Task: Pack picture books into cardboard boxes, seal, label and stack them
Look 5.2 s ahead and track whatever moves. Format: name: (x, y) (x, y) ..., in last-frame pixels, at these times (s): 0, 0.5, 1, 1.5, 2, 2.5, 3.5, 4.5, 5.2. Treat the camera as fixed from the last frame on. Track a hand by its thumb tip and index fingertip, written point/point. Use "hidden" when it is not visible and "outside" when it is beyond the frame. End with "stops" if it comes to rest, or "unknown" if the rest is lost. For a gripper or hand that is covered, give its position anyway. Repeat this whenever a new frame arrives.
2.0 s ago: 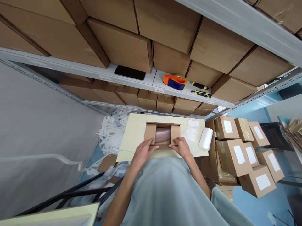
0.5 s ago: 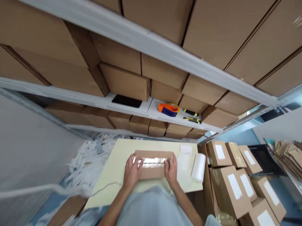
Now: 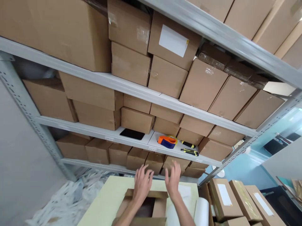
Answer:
orange and blue tape dispenser: (168, 141) (165, 142) (163, 156) (147, 194) (130, 218) outside (148, 197) (147, 207) (148, 208)
left hand: (151, 173)/(152, 173) (163, 154)/(165, 153) (155, 175)/(155, 170) (136, 216)/(141, 206) (113, 209)/(121, 199) (120, 220)/(120, 225) (119, 205)/(118, 212) (120, 208)/(118, 212) outside/(140, 194)
right hand: (168, 171)/(166, 168) (168, 148)/(169, 142) (161, 163)/(161, 159) (142, 208)/(140, 203) outside outside (149, 201)/(162, 201) (145, 210)/(158, 211) (144, 212)/(158, 213)

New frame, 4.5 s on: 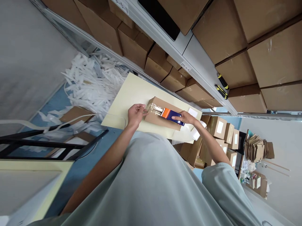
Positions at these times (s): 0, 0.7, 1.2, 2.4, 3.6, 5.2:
brown cardboard box: (163, 114) (169, 116) (172, 117) (167, 115) (176, 121) (175, 117)
orange and blue tape dispenser: (172, 116) (171, 116) (174, 118) (189, 124) (202, 66) (203, 66)
left hand: (146, 105)/(143, 106) (163, 127)/(162, 102) (160, 126)/(165, 104) (153, 123)/(161, 104) (199, 98)/(204, 81) (171, 113)/(159, 101)
right hand: (171, 118)/(178, 121) (169, 118)/(178, 122) (172, 122)/(179, 122) (189, 127)/(193, 127) (209, 76)/(207, 71) (177, 116)/(185, 114)

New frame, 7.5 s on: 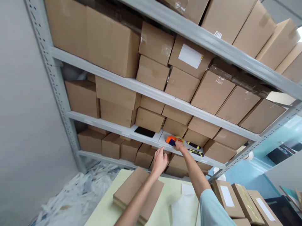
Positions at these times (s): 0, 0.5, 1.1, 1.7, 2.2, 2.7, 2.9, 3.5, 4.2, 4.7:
brown cardboard box: (138, 195) (138, 195) (138, 195) (138, 195) (138, 195) (138, 195) (138, 195) (138, 195) (141, 185) (139, 187)
orange and blue tape dispenser: (174, 141) (164, 176) (155, 206) (169, 224) outside (186, 224) (183, 215) (181, 218) outside outside
left hand: (164, 153)/(166, 146) (154, 191)/(154, 188) (143, 205)/(145, 198) (166, 212)/(164, 219) outside outside outside (140, 218)/(139, 214) (152, 196)/(144, 199) unknown
right hand: (173, 144)/(174, 139) (156, 183)/(157, 179) (149, 217)/(151, 210) outside outside outside outside/(187, 218) outside/(182, 219) outside outside

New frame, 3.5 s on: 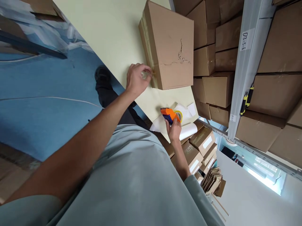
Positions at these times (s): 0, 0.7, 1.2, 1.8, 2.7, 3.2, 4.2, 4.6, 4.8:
brown cardboard box: (168, 46) (174, 50) (171, 48) (168, 46) (166, 69) (166, 70) (159, 63) (153, 59) (156, 61)
orange and blue tape dispenser: (171, 116) (169, 118) (148, 108) (161, 112) (160, 106) (159, 111) (170, 108) (159, 108) (158, 108)
left hand: (151, 76)/(153, 72) (175, 76)/(164, 68) unknown
right hand: (166, 120)/(172, 118) (162, 121)/(167, 121) (139, 115)/(144, 113) (157, 118)/(159, 116) (160, 113)/(158, 110) (155, 116)/(153, 113) (168, 114)/(166, 110) (156, 115)/(155, 112) (156, 115)/(154, 111)

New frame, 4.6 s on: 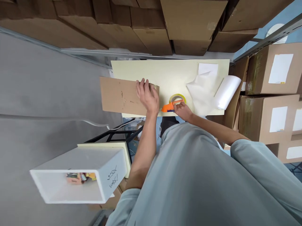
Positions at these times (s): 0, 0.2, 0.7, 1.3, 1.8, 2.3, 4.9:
brown cardboard box: (128, 96) (130, 94) (136, 91) (133, 96) (121, 101) (121, 101) (138, 90)
orange and blue tape dispenser: (174, 104) (173, 104) (192, 93) (178, 71) outside outside outside
left hand: (151, 88)/(148, 81) (155, 90)/(155, 86) (164, 103)/(166, 101) (164, 102)/(168, 100) unknown
right hand: (176, 110)/(175, 107) (175, 110)/(174, 108) (191, 101)/(193, 96) (172, 78)/(178, 76) outside outside (167, 86)/(173, 82)

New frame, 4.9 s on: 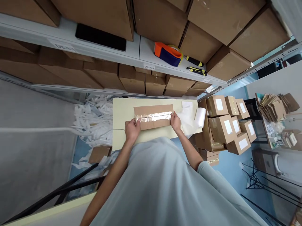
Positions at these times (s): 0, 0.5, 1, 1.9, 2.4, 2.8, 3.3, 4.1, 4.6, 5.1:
white label sheet: (187, 105) (187, 105) (187, 105) (187, 105) (187, 105) (187, 105) (186, 104) (179, 103) (180, 103) (182, 115)
left hand: (139, 120)/(139, 121) (139, 116)/(138, 118) (142, 114)/(137, 114) unknown
right hand: (172, 113)/(172, 112) (171, 115)/(173, 113) (169, 115)/(166, 115) (174, 123)/(171, 118) (188, 113)/(184, 106) (184, 116)/(182, 115) (190, 106)/(190, 106) (184, 106)/(180, 102) (184, 106)/(180, 101) (183, 110)/(178, 113)

